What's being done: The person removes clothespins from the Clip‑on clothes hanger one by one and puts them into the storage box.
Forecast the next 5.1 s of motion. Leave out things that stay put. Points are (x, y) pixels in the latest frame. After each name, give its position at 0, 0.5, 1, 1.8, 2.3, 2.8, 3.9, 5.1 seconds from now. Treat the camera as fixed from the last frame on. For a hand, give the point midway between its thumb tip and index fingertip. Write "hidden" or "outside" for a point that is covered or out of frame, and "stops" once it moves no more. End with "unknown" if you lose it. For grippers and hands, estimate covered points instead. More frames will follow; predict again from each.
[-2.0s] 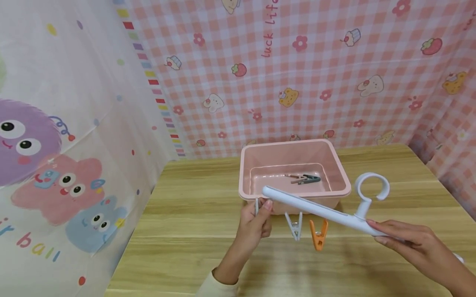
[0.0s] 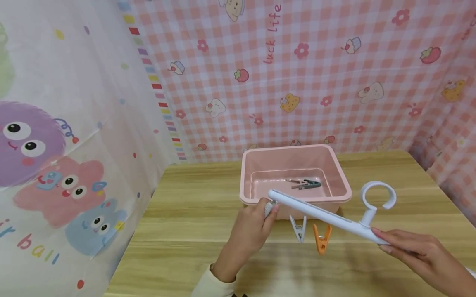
white clip-on clothes hanger: (362, 229) (363, 230) (387, 225) (387, 224) (385, 224) (386, 226) (389, 219) (380, 223)
light gray clothespin: (268, 209) (272, 208) (261, 190) (276, 146) (285, 151) hidden (290, 191) (290, 191)
light gray clothespin: (299, 230) (301, 231) (320, 217) (321, 214) (320, 214) (320, 216) (322, 207) (312, 208)
orange clothespin: (322, 240) (325, 242) (344, 231) (344, 229) (344, 229) (342, 230) (345, 223) (338, 228)
left hand: (272, 207) (270, 204) (262, 186) (271, 149) (279, 153) (285, 153) (291, 165) (321, 200)
right hand: (370, 235) (370, 236) (396, 233) (396, 233) (395, 233) (395, 234) (397, 229) (390, 232)

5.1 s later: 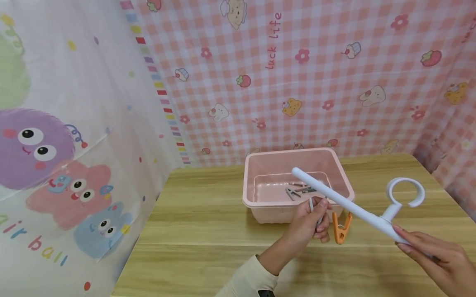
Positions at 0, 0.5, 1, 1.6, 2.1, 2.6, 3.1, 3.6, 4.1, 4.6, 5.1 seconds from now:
left hand: (323, 202) (324, 209) (316, 210) (314, 207) (320, 208) (318, 209) (319, 210) (312, 209) (311, 207) (312, 208) (318, 208)

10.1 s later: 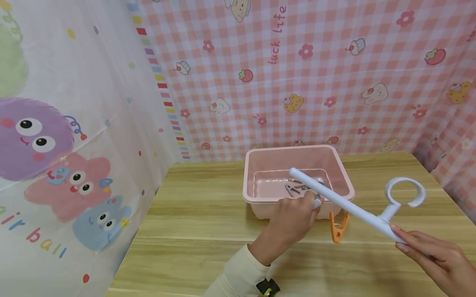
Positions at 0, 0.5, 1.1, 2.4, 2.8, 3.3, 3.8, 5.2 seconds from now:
white clip-on clothes hanger: (382, 225) (388, 224) (401, 226) (397, 225) (394, 224) (394, 223) (391, 216) (382, 213)
light gray clothespin: (317, 203) (318, 201) (290, 166) (282, 149) (269, 185) stops
orange clothespin: (338, 229) (344, 229) (356, 228) (351, 227) (349, 226) (350, 224) (347, 218) (334, 207)
left hand: (312, 200) (310, 199) (285, 172) (280, 153) (283, 148) (280, 149) (283, 161) (346, 207)
right hand: (391, 234) (396, 234) (411, 235) (404, 233) (400, 233) (400, 230) (398, 223) (389, 223)

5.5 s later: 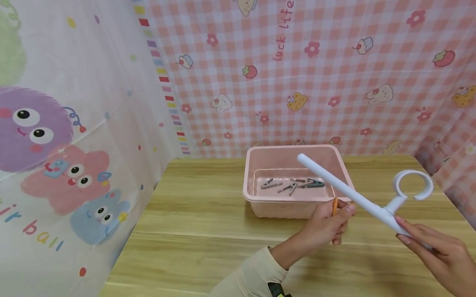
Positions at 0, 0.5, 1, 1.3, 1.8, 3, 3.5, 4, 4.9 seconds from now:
left hand: (349, 209) (348, 209) (339, 209) (338, 205) (338, 205) (344, 205) (345, 208) (341, 208) (338, 204)

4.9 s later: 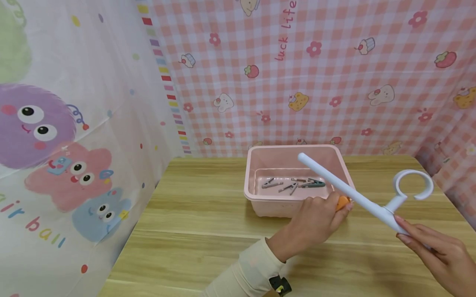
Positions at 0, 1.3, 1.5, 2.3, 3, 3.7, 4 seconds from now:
white clip-on clothes hanger: (386, 215) (387, 215) (388, 215) (387, 216) (380, 216) (391, 214) (402, 217)
orange clothespin: (342, 202) (334, 201) (334, 200) (336, 199) (346, 206) (332, 200) (304, 185)
left hand: (339, 204) (345, 207) (345, 206) (343, 208) (337, 201) (325, 199) (301, 187)
right hand: (393, 225) (395, 225) (395, 226) (394, 225) (390, 227) (398, 225) (406, 225)

